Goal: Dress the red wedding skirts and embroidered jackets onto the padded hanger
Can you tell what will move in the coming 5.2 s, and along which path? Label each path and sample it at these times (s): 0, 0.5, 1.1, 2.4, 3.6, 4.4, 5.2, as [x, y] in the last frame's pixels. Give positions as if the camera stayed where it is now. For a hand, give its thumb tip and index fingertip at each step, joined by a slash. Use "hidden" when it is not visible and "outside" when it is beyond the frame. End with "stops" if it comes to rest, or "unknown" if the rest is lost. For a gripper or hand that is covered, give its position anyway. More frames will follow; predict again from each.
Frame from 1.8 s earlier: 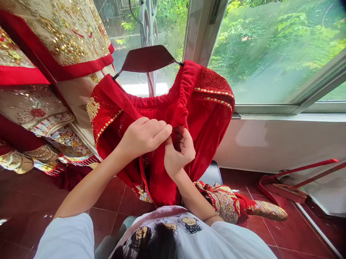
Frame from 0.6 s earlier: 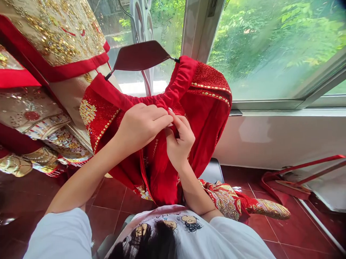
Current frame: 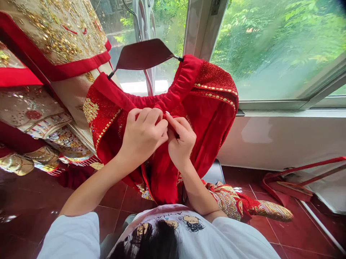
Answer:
red embroidered wedding skirt: [162, 133] [162, 137] [160, 131] [159, 130] [165, 134] [162, 143] [157, 140]
left hand: [162, 125]/[163, 128] [162, 120]/[159, 124] [152, 139]/[138, 128] [172, 155]/[173, 154] [125, 98]/[125, 104] [129, 102]/[124, 105] [129, 85]/[124, 93]
right hand: [170, 125]/[161, 112] [174, 129]/[175, 109] [166, 136]/[172, 123] [160, 139]/[158, 145] [222, 189]/[233, 201] [151, 135]/[152, 142] [156, 124]/[157, 132]

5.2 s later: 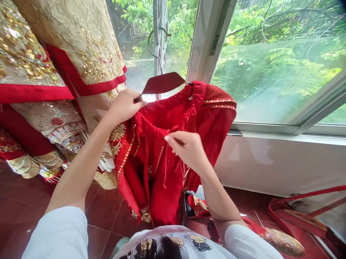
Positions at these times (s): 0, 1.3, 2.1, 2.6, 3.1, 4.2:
left hand: [145, 103]/[140, 109] [139, 99]/[131, 104] [140, 102]/[137, 98] [143, 102]/[142, 97] [181, 122]/[173, 120] [173, 132]/[170, 134]
right hand: [167, 137]/[166, 144] [187, 103]/[206, 115] [186, 123]/[181, 124] [137, 166]/[138, 172] [194, 102]/[185, 107] [184, 114]/[184, 121]

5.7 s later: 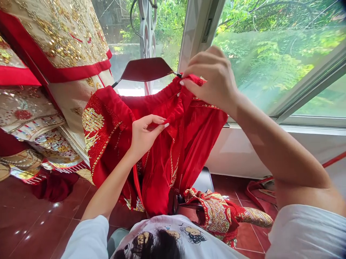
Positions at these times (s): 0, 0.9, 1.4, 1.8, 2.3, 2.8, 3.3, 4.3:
red embroidered wedding skirt: [157, 144] [155, 145] [148, 147] [151, 149] [151, 149] [148, 148] [147, 150] [151, 155]
dark padded clip hanger: [146, 69] [146, 72] [140, 73] [142, 72] [141, 71] [137, 70] [136, 71] [142, 71]
left hand: [167, 125]/[164, 125] [174, 133]/[175, 137] [176, 123]/[175, 127] [121, 96]/[119, 95] [110, 87]/[110, 83] [146, 99]/[143, 102] [129, 104]/[127, 106] [92, 105]/[74, 115]
right hand: [180, 84]/[178, 85] [168, 90]/[164, 79] [151, 83]/[157, 83] [178, 89]/[189, 91] [176, 89]/[176, 88] [174, 83]/[180, 93] [179, 81]/[182, 91] [130, 97]/[130, 104]

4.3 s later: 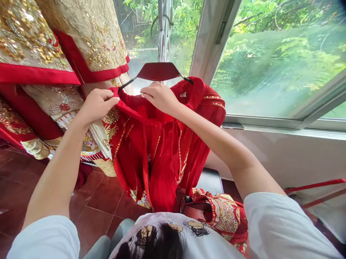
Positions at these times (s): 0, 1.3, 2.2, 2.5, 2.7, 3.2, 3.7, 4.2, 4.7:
red embroidered wedding skirt: [162, 144] [169, 134] [162, 135] [167, 131] [171, 129] [167, 133] [164, 134] [164, 138] [164, 134]
left hand: [118, 99]/[105, 106] [132, 98]/[134, 100] [126, 88]/[129, 90] [128, 89]/[130, 91] [132, 91]/[134, 92] [131, 89]/[131, 85] [133, 99]/[133, 100] [135, 93]/[128, 98] [136, 91]/[122, 99]
right hand: [147, 93]/[146, 99] [178, 150]/[183, 157] [177, 129]/[168, 131] [164, 136]/[162, 145] [173, 146]/[170, 155] [183, 130]/[181, 136] [187, 115]/[186, 124] [158, 122]/[159, 121] [166, 126]/[167, 128]

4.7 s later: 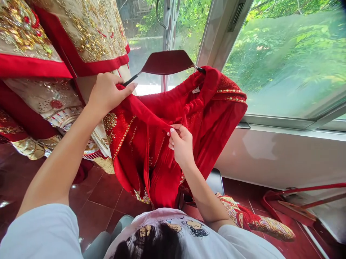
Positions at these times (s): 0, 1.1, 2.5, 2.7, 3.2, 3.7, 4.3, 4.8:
left hand: [136, 87]/[120, 96] [139, 74]/[119, 88] [143, 106]/[148, 105] [141, 108]/[146, 109] [127, 102]/[132, 102] [126, 105]/[134, 103] [123, 104]/[130, 104] [124, 103]/[131, 101]
right hand: [170, 128]/[170, 130] [178, 168]/[174, 177] [178, 122]/[177, 110] [162, 114]/[163, 121] [165, 121]/[171, 131] [142, 91]/[142, 96] [153, 97]/[142, 92] unknown

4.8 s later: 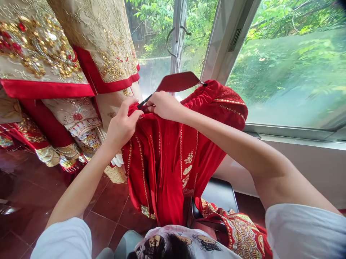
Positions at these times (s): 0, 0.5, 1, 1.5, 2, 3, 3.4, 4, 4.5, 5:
red embroidered wedding skirt: [176, 151] [179, 149] [182, 151] [177, 149] [178, 147] [177, 143] [177, 149] stops
dark padded clip hanger: [178, 82] [178, 82] [181, 82] [178, 82] [177, 81] [181, 80] [171, 87] [173, 84] [174, 82] [178, 81]
left hand: [139, 116]/[145, 114] [138, 119]/[141, 116] [138, 110]/[143, 109] [137, 113]/[142, 110] [144, 117]/[150, 115] [146, 118]/[148, 116] [141, 115]/[146, 112] [139, 110]/[147, 109] [141, 108]/[145, 111] [148, 109]/[151, 110]

